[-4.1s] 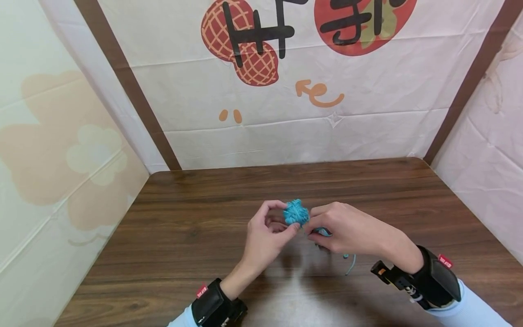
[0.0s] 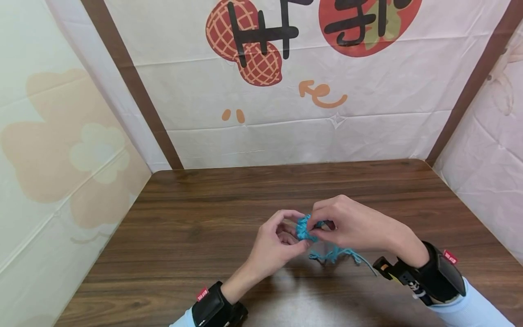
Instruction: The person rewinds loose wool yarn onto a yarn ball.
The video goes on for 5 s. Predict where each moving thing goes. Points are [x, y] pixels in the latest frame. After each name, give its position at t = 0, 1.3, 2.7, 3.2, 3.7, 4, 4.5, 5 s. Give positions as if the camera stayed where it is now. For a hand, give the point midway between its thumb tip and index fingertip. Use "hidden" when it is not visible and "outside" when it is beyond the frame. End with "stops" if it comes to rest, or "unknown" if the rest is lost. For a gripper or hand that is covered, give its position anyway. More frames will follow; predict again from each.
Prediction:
turquoise yarn ball: [306, 229] [323, 254] [288, 211] [299, 225] [305, 235] [309, 240] [314, 245] [317, 250]
loose turquoise yarn strand: [338, 254] [340, 238] [346, 249] [335, 257] [332, 252] [336, 248] [342, 236] [340, 227]
left hand: [295, 229] [307, 254] [275, 213] [288, 226] [294, 234] [297, 237] [301, 244] [303, 248]
right hand: [301, 236] [309, 209] [307, 238] [300, 236] [298, 234] [299, 229] [306, 214] [310, 206]

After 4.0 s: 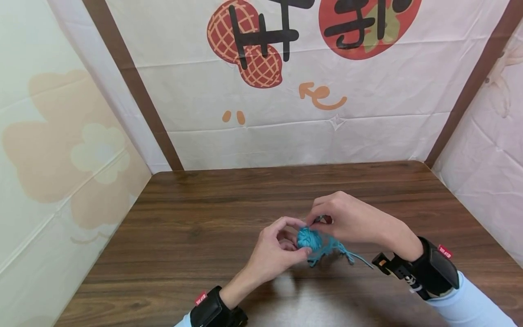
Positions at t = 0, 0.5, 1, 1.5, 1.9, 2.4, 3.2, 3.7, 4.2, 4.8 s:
turquoise yarn ball: [309, 241] [315, 246] [317, 250] [321, 256] [322, 254] [301, 224] [297, 229] [310, 245] [317, 252] [323, 259]
loose turquoise yarn strand: [336, 248] [343, 237] [340, 228] [352, 221] [354, 219] [351, 236] [337, 265] [330, 253] [336, 246] [343, 241]
left hand: [297, 238] [301, 244] [304, 249] [306, 254] [304, 252] [285, 226] [285, 230] [297, 243] [302, 252] [305, 259]
right hand: [300, 229] [307, 215] [310, 207] [316, 200] [321, 196] [324, 226] [307, 252] [304, 236] [304, 231] [306, 223]

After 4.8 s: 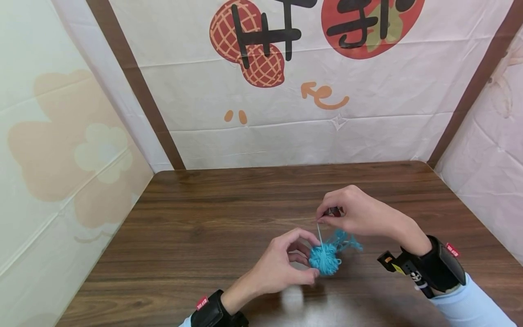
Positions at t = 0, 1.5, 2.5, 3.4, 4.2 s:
turquoise yarn ball: [325, 259] [307, 224] [316, 238] [321, 245] [308, 227]
loose turquoise yarn strand: [345, 241] [344, 252] [342, 241] [351, 228] [353, 228]
left hand: [307, 259] [299, 224] [302, 240] [305, 246] [293, 231]
right hand: [308, 222] [306, 232] [311, 218] [321, 199] [326, 201]

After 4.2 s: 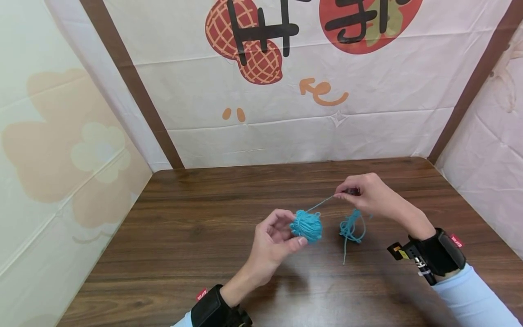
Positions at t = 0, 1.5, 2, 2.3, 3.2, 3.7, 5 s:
turquoise yarn ball: [306, 226] [308, 229] [310, 232] [313, 236] [318, 239] [320, 244] [288, 214]
loose turquoise yarn strand: [352, 227] [337, 253] [343, 248] [344, 239] [350, 231] [352, 224] [326, 250]
left hand: [291, 230] [297, 231] [298, 235] [299, 238] [304, 242] [305, 247] [277, 217]
right hand: [325, 199] [303, 227] [308, 218] [310, 212] [316, 200] [322, 194] [307, 250]

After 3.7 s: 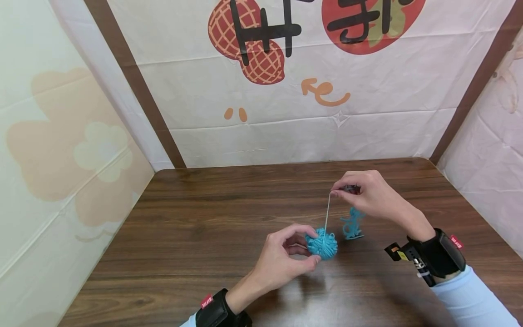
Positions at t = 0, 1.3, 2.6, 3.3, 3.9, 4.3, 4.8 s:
turquoise yarn ball: [322, 244] [289, 213] [312, 236] [315, 240] [317, 244] [314, 243] [289, 213]
loose turquoise yarn strand: [353, 224] [328, 250] [338, 239] [348, 227] [355, 216] [359, 215] [345, 232]
left hand: [307, 247] [278, 217] [297, 241] [300, 244] [301, 247] [298, 245] [275, 218]
right hand: [323, 195] [308, 250] [307, 219] [316, 206] [322, 196] [327, 193] [316, 231]

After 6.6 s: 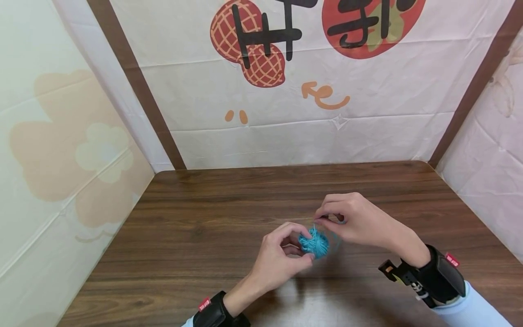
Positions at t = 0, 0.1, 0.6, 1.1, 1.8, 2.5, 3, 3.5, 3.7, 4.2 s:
turquoise yarn ball: [314, 243] [315, 243] [318, 249] [322, 253] [325, 256] [305, 227] [291, 214] [302, 228] [307, 233] [311, 238]
loose turquoise yarn strand: [335, 233] [337, 232] [347, 232] [352, 223] [352, 218] [355, 233] [328, 243] [332, 231] [333, 227] [336, 216]
left hand: [301, 247] [301, 247] [302, 251] [306, 255] [307, 257] [288, 233] [279, 219] [291, 232] [294, 236] [297, 242]
right hand: [306, 225] [307, 223] [311, 212] [318, 204] [325, 197] [321, 215] [305, 247] [304, 237] [306, 231] [310, 221]

